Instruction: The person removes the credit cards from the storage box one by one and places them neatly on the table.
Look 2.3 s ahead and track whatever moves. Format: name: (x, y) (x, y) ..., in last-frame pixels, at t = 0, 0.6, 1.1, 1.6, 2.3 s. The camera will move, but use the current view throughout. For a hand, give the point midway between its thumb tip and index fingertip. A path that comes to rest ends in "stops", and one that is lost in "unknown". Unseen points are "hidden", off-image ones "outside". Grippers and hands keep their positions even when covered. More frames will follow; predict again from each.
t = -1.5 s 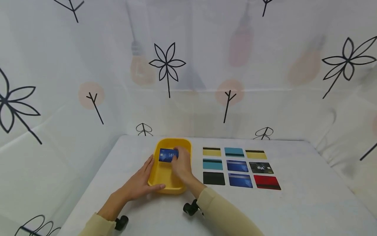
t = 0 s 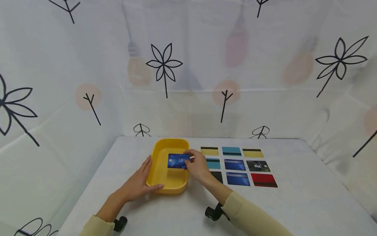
blue VIP credit card: (178, 161) (188, 161) (194, 162) (202, 163) (213, 188)
right hand: (189, 157) (198, 157) (204, 159) (213, 161) (224, 185)

